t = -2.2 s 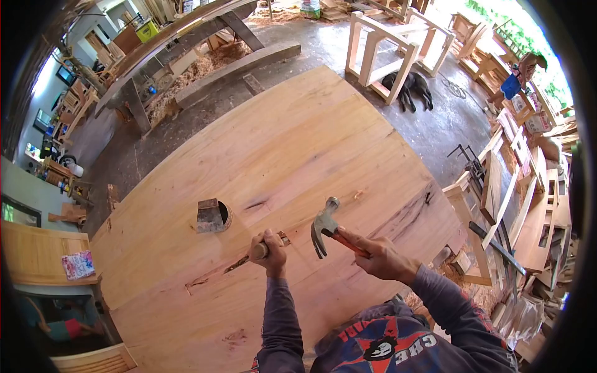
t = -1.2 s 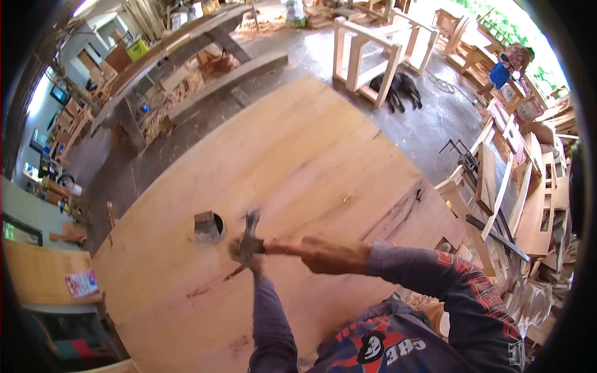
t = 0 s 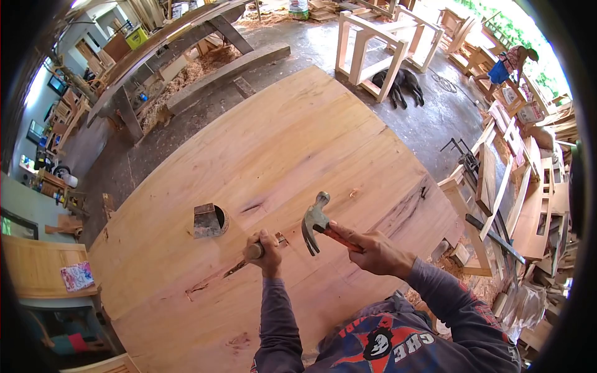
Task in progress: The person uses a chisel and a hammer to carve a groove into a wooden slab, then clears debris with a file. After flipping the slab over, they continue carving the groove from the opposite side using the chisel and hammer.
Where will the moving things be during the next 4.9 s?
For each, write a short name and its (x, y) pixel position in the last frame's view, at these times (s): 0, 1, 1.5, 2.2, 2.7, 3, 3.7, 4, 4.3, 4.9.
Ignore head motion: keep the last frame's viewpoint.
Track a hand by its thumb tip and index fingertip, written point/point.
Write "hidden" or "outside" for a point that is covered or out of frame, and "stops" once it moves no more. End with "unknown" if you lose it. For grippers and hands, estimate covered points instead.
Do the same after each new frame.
claw hammer with orange handle: (336, 234) (299, 219) (265, 225) (327, 222) (322, 223) (274, 246) (334, 214) (335, 213) (332, 214) (309, 199)
chisel with dark handle: (261, 248) (275, 240) (255, 244) (253, 246) (259, 245) (267, 234) (250, 241) (253, 241) (256, 240) (259, 237)
left hand: (262, 231)/(265, 241) (269, 228)/(268, 231) (255, 231)/(256, 237) (254, 230)/(258, 235) (261, 229)/(263, 238) (270, 222)/(271, 232) (246, 224)/(251, 234) (252, 224)/(255, 233) (256, 224)/(259, 232) (264, 219)/(263, 228)
right hand: (356, 252)/(335, 221) (337, 245)/(310, 211) (318, 246)/(278, 222) (351, 241)/(328, 211) (347, 244)/(323, 212) (316, 249)/(272, 237) (356, 235)/(333, 197) (358, 234)/(336, 196) (355, 235)/(333, 198) (337, 225)/(312, 184)

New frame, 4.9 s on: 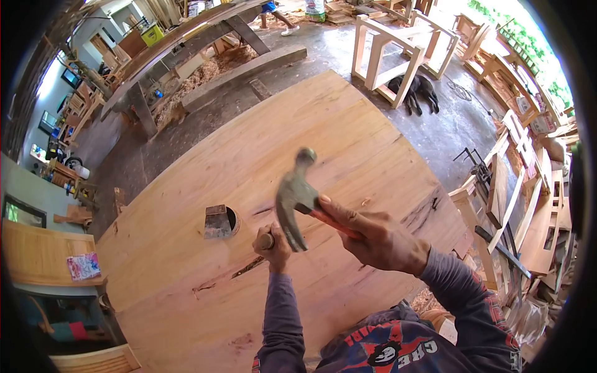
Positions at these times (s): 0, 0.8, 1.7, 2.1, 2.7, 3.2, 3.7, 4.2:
claw hammer with orange handle: (322, 211) (344, 215) (335, 219) (335, 219) (266, 228) (367, 215) (397, 252) (392, 253)
chisel with dark handle: (270, 242) (258, 244) (262, 244) (263, 243) (256, 243) (251, 242) (259, 232) (253, 233)
left hand: (275, 225)/(274, 233) (247, 229)/(252, 240) (262, 226)/(263, 236) (263, 225)/(265, 235) (276, 222)/(273, 226) (224, 229)/(229, 238) (259, 223)/(254, 223) (239, 216)/(244, 228)
right hand: (348, 237)/(325, 197) (362, 236)/(342, 199) (353, 236)/(335, 201) (357, 240)/(334, 202) (319, 242)/(273, 217) (378, 234)/(365, 199) (401, 263)/(397, 238) (396, 265)/(392, 239)

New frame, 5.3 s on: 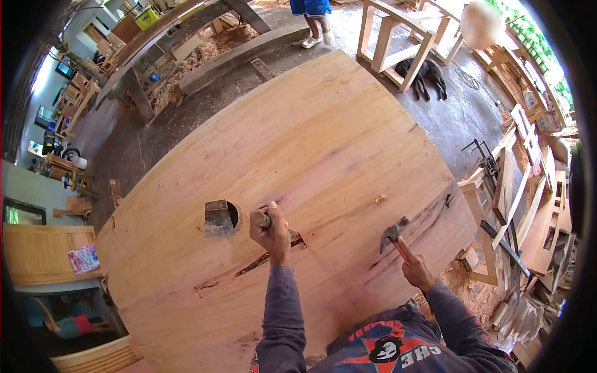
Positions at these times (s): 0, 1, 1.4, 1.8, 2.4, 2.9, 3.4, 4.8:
claw hammer with orange handle: (402, 251) (315, 234) (368, 240) (371, 239) (375, 253) (366, 301) (340, 271) (403, 264)
chisel with dark handle: (274, 227) (268, 237) (260, 245) (266, 250) (315, 270) (307, 267) (303, 253) (328, 250)
left hand: (271, 203)/(273, 215) (264, 219)/(264, 225) (246, 229)/(248, 237) (264, 232)/(267, 240) (334, 268)/(328, 275) (321, 255)/(315, 264) (316, 238)/(309, 247) (325, 278)/(311, 268)
right hand: (406, 263)/(403, 236) (343, 245)/(307, 223) (380, 258)/(368, 225) (383, 258)/(373, 224) (382, 268)/(373, 239) (363, 308)/(349, 312) (362, 285)/(336, 270) (341, 268)/(340, 251)

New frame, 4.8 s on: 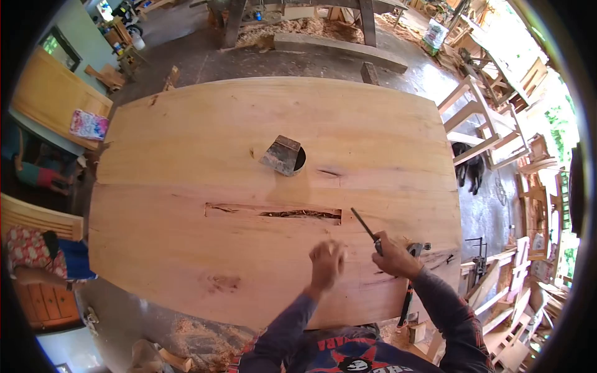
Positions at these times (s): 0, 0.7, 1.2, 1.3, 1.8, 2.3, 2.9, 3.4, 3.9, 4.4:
chisel with dark handle: (370, 234) (357, 231) (345, 222) (345, 220) (343, 222) (338, 245) (339, 252) (352, 262) (347, 249) (337, 249)
left hand: (345, 260)/(341, 244) (303, 234)/(303, 233) (341, 219)/(357, 224) (343, 218)/(357, 223) (345, 221)/(354, 225) (340, 237)/(350, 242) (336, 250)/(335, 260) (327, 229)/(328, 212) (346, 236)/(356, 247) (340, 242)/(343, 254)
right hand: (373, 254)/(378, 240) (371, 246)/(364, 228) (359, 231)/(350, 218) (357, 230)/(348, 216) (348, 227)/(342, 214) (334, 260)/(342, 240) (335, 264)/(344, 252) (350, 275)/(347, 272) (354, 247)/(345, 244) (341, 258)/(341, 249)

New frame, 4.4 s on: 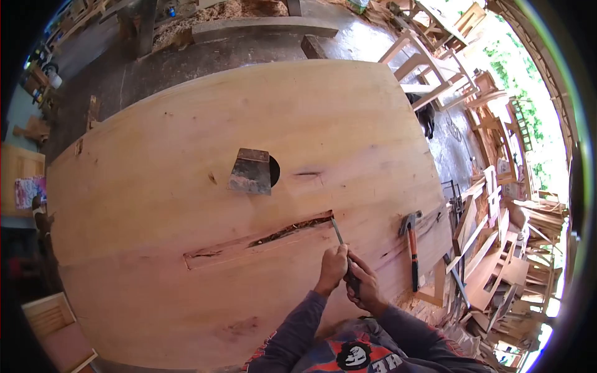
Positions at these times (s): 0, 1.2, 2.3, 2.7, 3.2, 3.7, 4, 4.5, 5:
chisel with dark handle: (344, 255) (391, 250) (229, 263) (242, 255) (231, 255) (228, 258) (226, 256) (223, 253) (233, 253)
left hand: (343, 246)/(350, 256) (337, 240)/(331, 227) (169, 320)/(154, 325) (168, 319)/(154, 324) (164, 318)/(155, 324) (162, 317)/(154, 324) (165, 318)/(157, 325) (162, 317)/(153, 323) (162, 316)/(153, 322)
right hand: (355, 266)/(350, 254) (390, 266)/(392, 257) (252, 267)/(233, 259) (264, 261)/(249, 250) (255, 259)/(240, 251) (253, 261)/(238, 254) (252, 259)/(238, 253) (243, 253)/(227, 247) (251, 253)/(235, 248)

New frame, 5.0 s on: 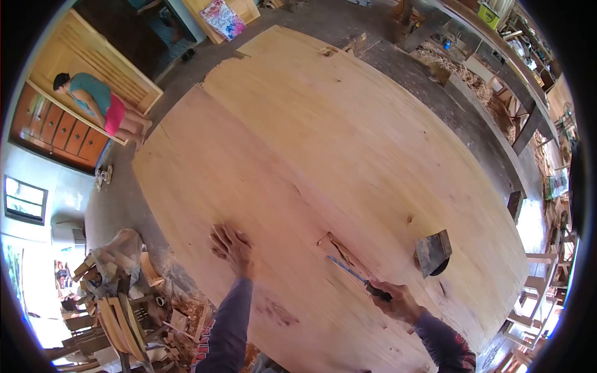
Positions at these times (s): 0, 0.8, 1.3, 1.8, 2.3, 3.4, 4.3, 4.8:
claw hammer with orange handle: outside outside outside outside outside outside outside (364, 367)
chisel with dark handle: (365, 282) (357, 276) (363, 285) (351, 278) (353, 277) (341, 362) (260, 323) (312, 237)
left hand: (240, 233)/(223, 223) (239, 228)/(222, 219) (240, 229)/(223, 220) (240, 232)/(223, 223) (239, 231)/(223, 222) (313, 362)/(337, 351) (261, 299)/(247, 305) (335, 229)/(330, 227)
right hand: (373, 297)/(372, 282) (365, 293)/(364, 277) (373, 300)/(373, 286) (355, 295)/(359, 278) (363, 295)/(365, 279) outside/(339, 366) outside (350, 369)/(358, 372)

